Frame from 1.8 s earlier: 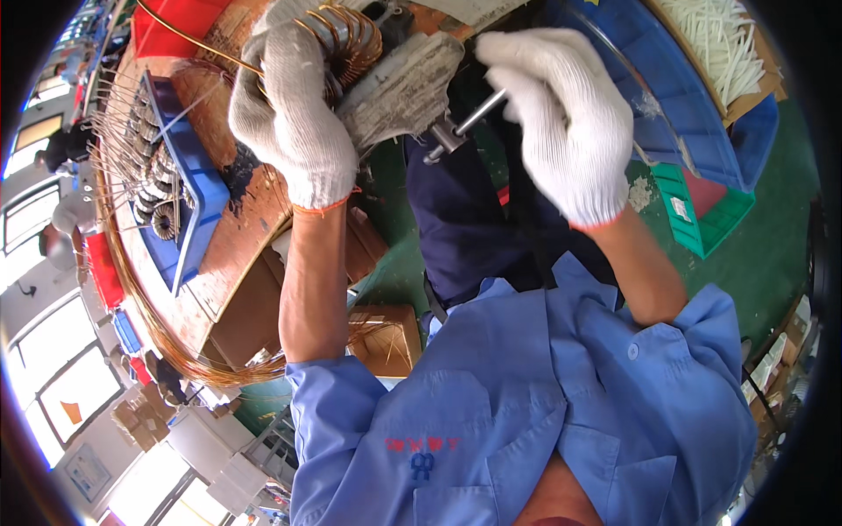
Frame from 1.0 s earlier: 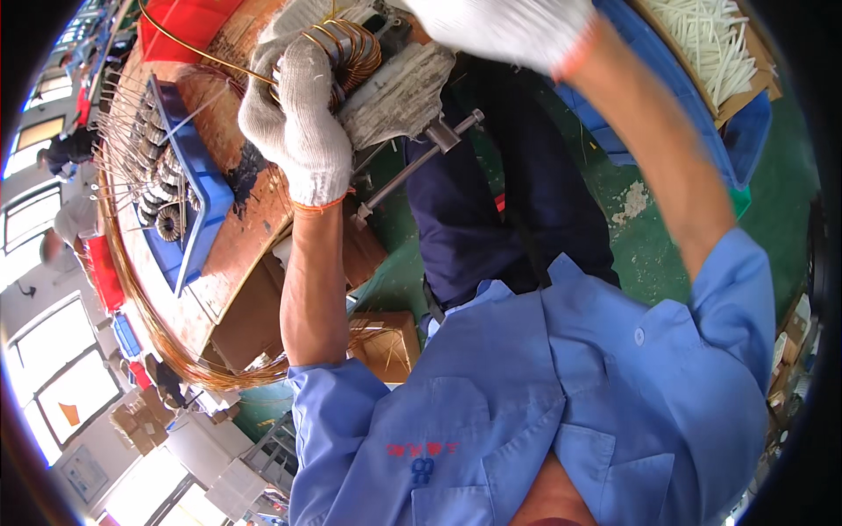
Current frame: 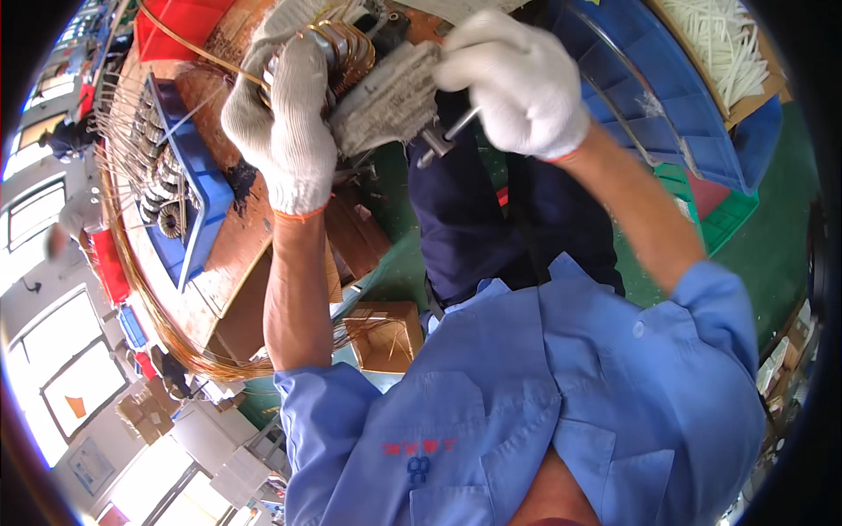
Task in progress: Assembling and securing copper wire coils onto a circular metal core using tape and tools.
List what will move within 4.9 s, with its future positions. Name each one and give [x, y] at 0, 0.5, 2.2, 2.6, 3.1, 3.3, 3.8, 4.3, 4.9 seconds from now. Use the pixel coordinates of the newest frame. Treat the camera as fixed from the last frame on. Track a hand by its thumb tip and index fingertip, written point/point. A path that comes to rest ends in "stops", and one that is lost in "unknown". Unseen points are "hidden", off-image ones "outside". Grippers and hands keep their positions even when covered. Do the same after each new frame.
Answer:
copper-wound ring core: [337, 55] [331, 65] [309, 78] stops
tape-wrapped hook tool: hidden hidden hidden [623, 153] [528, 118] [519, 114] [513, 152] [525, 163] [463, 153]
long copper wire: [204, 53] [192, 31] [117, 249] [223, 266] [178, 240] [215, 245] [146, 251] [168, 238] [133, 164]
left hand: [289, 49]/[307, 36] [313, 59]/[323, 58] [191, 237]/[260, 226] [230, 232]/[292, 231] [221, 214]/[290, 256] [253, 223]/[327, 249] [191, 199]/[238, 254] [212, 202]/[260, 252] [133, 99]/[160, 105]
right hand: [467, 84]/[451, 82] outside unknown

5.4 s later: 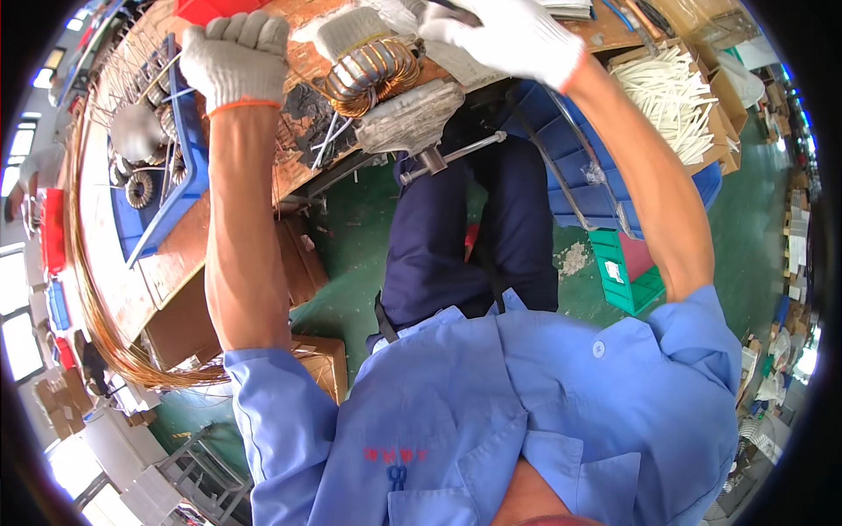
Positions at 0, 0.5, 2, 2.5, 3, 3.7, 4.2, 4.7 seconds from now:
tape-wrapped hook tool: [447, 11] [495, 38] [511, 331] [468, 497] [400, 93] [498, 386] [544, 472] [452, 209]
long copper wire: [160, 76] [153, 68] [426, 244] outside [292, 389] [412, 331] [542, 297] [270, 266]
left hand: [193, 19]/[215, 46] [193, 11]/[220, 26] [309, 96]/[263, 74] [135, 39]/outside outside [447, 152]/[295, 96] [154, 298]/[225, 60] outside
right hand: [430, 27]/[449, 19] [474, 50]/[472, 49] [533, 395]/[535, 389] [524, 483]/[520, 475] [419, 146]/[439, 171] [531, 446]/[537, 431] [574, 484]/[572, 472] [479, 271]/[467, 294]

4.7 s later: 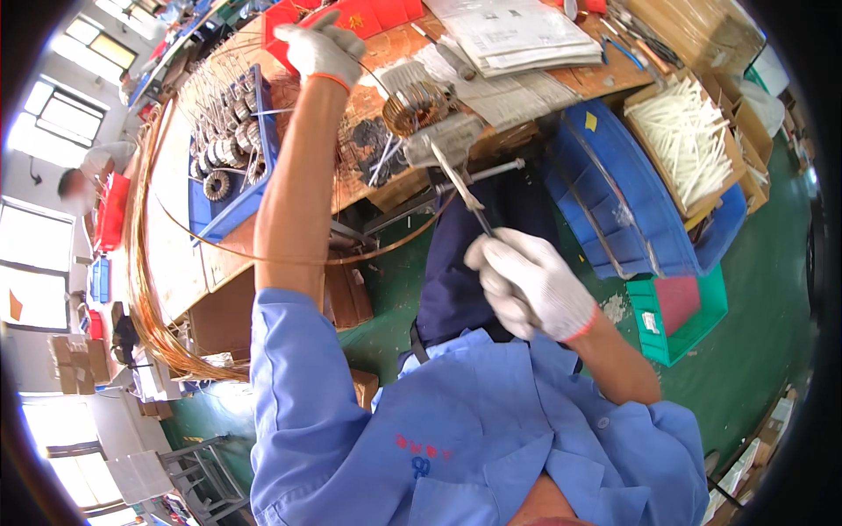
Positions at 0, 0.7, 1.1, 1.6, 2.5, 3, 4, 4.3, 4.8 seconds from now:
tape-wrapped hook tool: [468, 197] [429, 126] [513, 299] [456, 408] [482, 464] [429, 133] [422, 135] [454, 207] [522, 431]
long copper wire: [322, 262] [317, 251] [456, 201] [471, 231] [500, 294] [253, 257] [289, 220] [302, 207] [455, 262]
left hand: [274, 26]/[341, 11] [314, 37]/[374, 26] [153, 63]/[218, 52] outside [449, 85]/[413, 54] [336, 22]/[372, 27] [355, 19]/[371, 28] [336, 20]/[332, 34] [466, 38]/[455, 41]
right hand: [489, 248]/[481, 271] [442, 153]/[452, 179] [529, 382]/[528, 373] [540, 439]/[536, 431] [543, 490]/[537, 479] [436, 153]/[421, 184] [432, 167]/[414, 192] [476, 248]/[467, 279] [569, 437]/[558, 431]

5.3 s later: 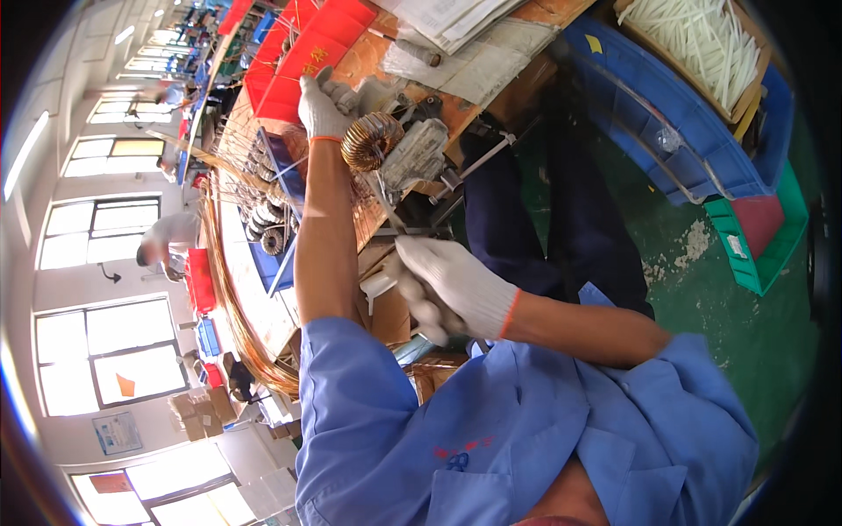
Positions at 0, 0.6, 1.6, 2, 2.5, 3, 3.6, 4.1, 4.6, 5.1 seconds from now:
tape-wrapped hook tool: [392, 217] [393, 193] [615, 312] [383, 165] [605, 350] [384, 167] [548, 256] [424, 200] [487, 245] [424, 201]
long copper wire: [217, 164] [534, 91] [486, 129] [282, 50] [520, 259] [302, 49] [632, 166] [512, 125] [408, 107] [405, 111]
left hand: [294, 76]/[325, 69] [286, 27]/[308, 49] [346, 52]/[357, 109] [293, 66]/[318, 82] [460, 211]/[446, 180] [311, 66]/[335, 79] [407, 29]/[403, 65] [293, 91]/[312, 102] [397, 37]/[390, 48] [301, 83]/[310, 95]
right hand: [411, 246]/[402, 281] [405, 216]/[393, 247] [634, 366]/[631, 386] [406, 186]/[402, 222] [624, 374]/[627, 394] [394, 189]/[392, 225] [582, 298]/[585, 334] [445, 257]/[467, 290] [528, 284]/[537, 320] [452, 245]/[467, 277]

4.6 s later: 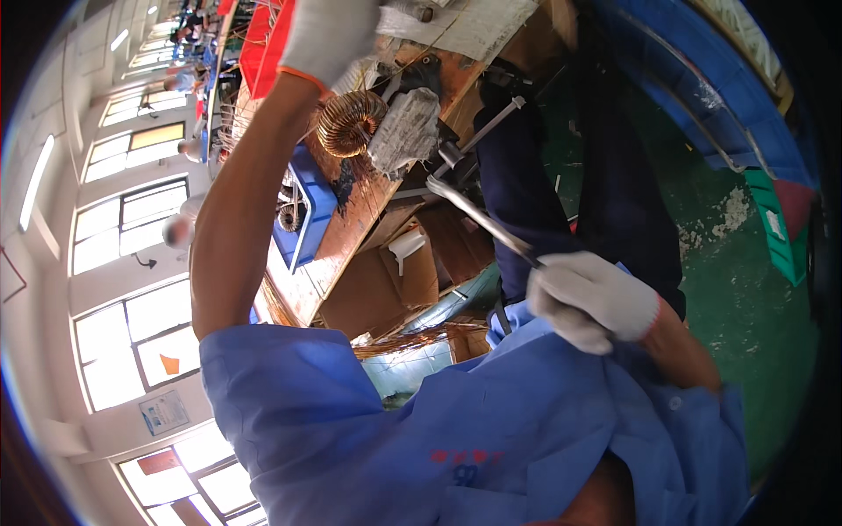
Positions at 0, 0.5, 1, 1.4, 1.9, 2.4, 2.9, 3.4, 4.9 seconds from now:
metal vise handle: [479, 137] [479, 137] [479, 137] [479, 137] [479, 137] [479, 137] [479, 137] [479, 137] [461, 153]
tape-wrapped hook tool: [493, 229] [416, 184] [475, 199] [364, 149] [456, 206] [559, 23] hidden hidden hidden
long copper wire: [408, 66] [407, 69] [405, 72] [405, 74] [374, 186] [448, 152] [452, 135] [448, 106] [424, 41]
left hand: outside/[360, 10] [274, 67]/[290, 75] outside/[386, 11] [284, 79]/[297, 105] [347, 157]/[338, 86] [367, 143]/[359, 101] [376, 133]/[365, 94] [379, 129]/[364, 90] [386, 102]/[367, 87]
right hand: [539, 277]/[548, 317] [452, 231]/[465, 274] [520, 257]/[533, 300] [367, 172]/[354, 210] [523, 289]/[508, 327] [598, 81]/[598, 73] [414, 148]/[456, 146] [520, 97]/[510, 83] [457, 163]/[460, 164]

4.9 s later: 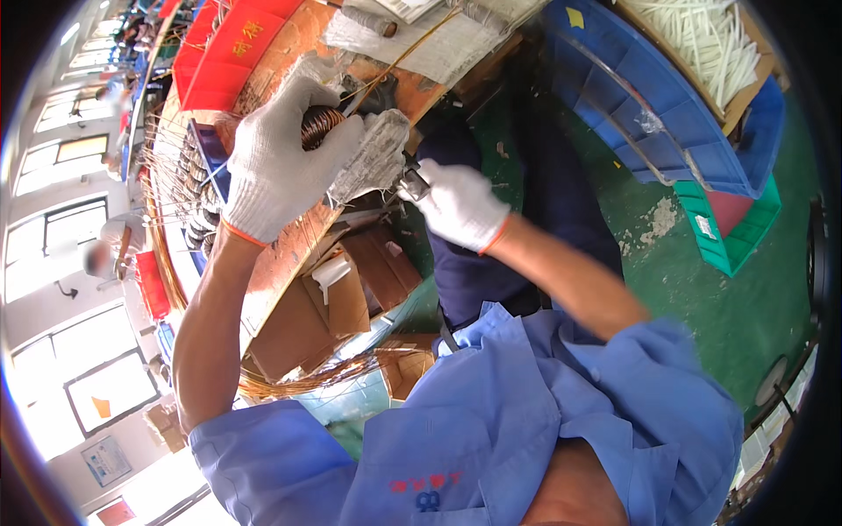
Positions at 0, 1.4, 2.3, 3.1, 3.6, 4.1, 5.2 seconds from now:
copper-wound ring core: [320, 126] [348, 139] [306, 137] stops
metal vise handle: [413, 181] [418, 224] [435, 168] [346, 226] [438, 191] [448, 183] [448, 183]
long copper wire: [401, 59] [244, 123] [331, 233] [312, 176] [315, 168] [328, 218] [328, 218]
thin dark red wire: hidden hidden hidden hidden hidden [300, 183] [423, 270]
left hand: [351, 123]/[329, 104] [407, 245]/[342, 204] [329, 161]/[307, 127] [290, 194]/[299, 194] [294, 185]/[306, 190] [273, 156]/[272, 176] [265, 162]/[275, 177]
right hand: [408, 192]/[412, 193] [404, 115]/[399, 74] [471, 99]/[458, 87] [385, 233]/[363, 220] [421, 202]/[447, 185] [526, 227]/[530, 226] [530, 327]/[538, 332]

